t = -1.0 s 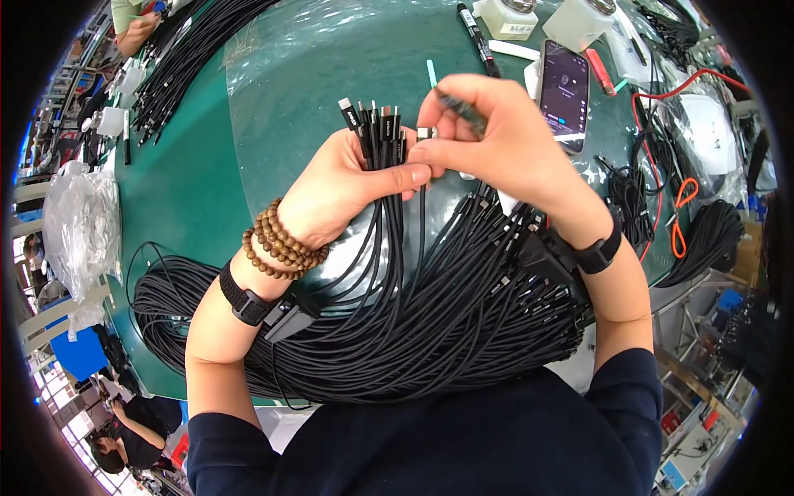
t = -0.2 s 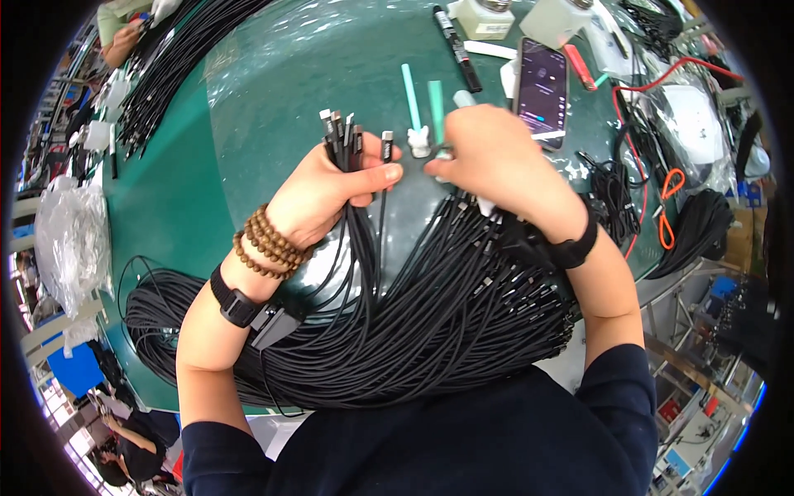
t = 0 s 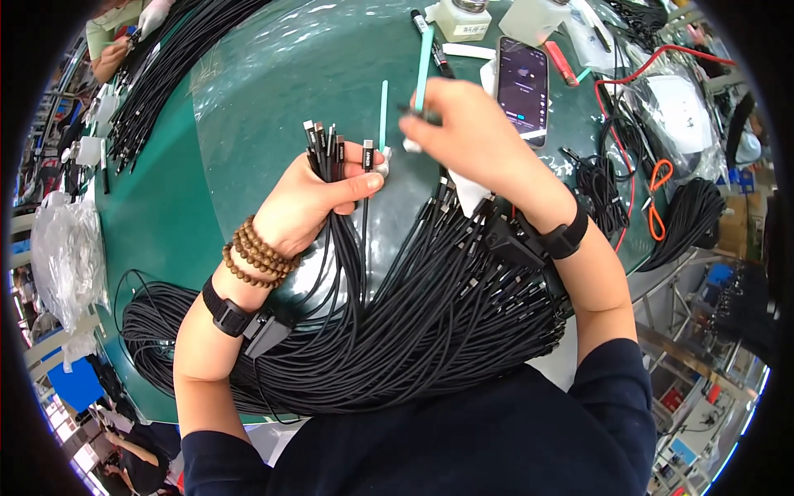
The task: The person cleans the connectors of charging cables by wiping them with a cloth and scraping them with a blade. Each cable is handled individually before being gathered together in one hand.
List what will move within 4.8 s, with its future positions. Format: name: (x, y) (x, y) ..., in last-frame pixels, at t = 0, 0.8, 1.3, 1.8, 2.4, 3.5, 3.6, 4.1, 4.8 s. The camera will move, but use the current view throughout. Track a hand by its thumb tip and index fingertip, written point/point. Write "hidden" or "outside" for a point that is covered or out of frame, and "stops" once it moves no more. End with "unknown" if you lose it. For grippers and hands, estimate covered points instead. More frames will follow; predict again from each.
dark scraping blade: (419, 115) (420, 110) (429, 106) (422, 102) (426, 109) (403, 141) (407, 145) (408, 132) (407, 127)
teal stick with white cloth tip: (421, 87) (415, 82) (422, 86) (416, 80) (416, 89) (395, 98) stops
left hand: (380, 179)/(379, 166) (391, 187)/(386, 176) (388, 189)/(387, 175) (389, 188)/(389, 176) (384, 187)/(390, 177) (371, 185)/(352, 180) (372, 185)/(356, 178) (381, 189)/(376, 170) (366, 183)/(379, 165)
right hand: (405, 132)/(424, 117) (395, 122)/(403, 117) (402, 127)/(412, 123) (392, 126)/(402, 125) (406, 132)/(420, 131) (388, 140)/(400, 142) (383, 154)/(397, 162) (373, 138)/(375, 142) (370, 150)/(375, 151)

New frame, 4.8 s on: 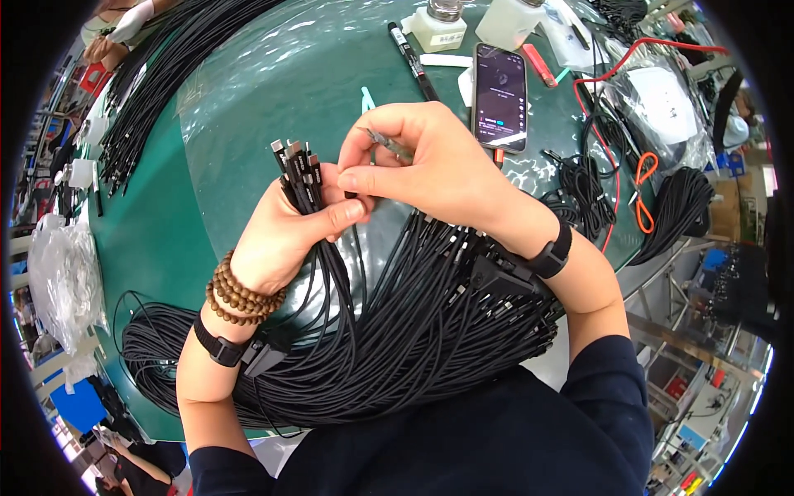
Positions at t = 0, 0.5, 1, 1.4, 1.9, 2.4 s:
bunch of black charging cables: (309, 205) (297, 198) (314, 198) (321, 199) (337, 214) (352, 229)
single black charging cable: (355, 228) (344, 211) (358, 219) hidden hidden hidden
dark scraping blade: (388, 145) (378, 146) (396, 139) (417, 127) hidden hidden
left hand: (352, 201)/(364, 183) (343, 188)/(359, 178) (352, 185)/(369, 176) (352, 198)/(368, 180) (361, 216)/(377, 217) (374, 228)/(395, 241)
right hand: (354, 170)/(359, 170) (373, 146)/(379, 143) (360, 155)/(361, 161) (382, 152)/(387, 160) (346, 186)/(304, 171) (347, 184)/(309, 175)

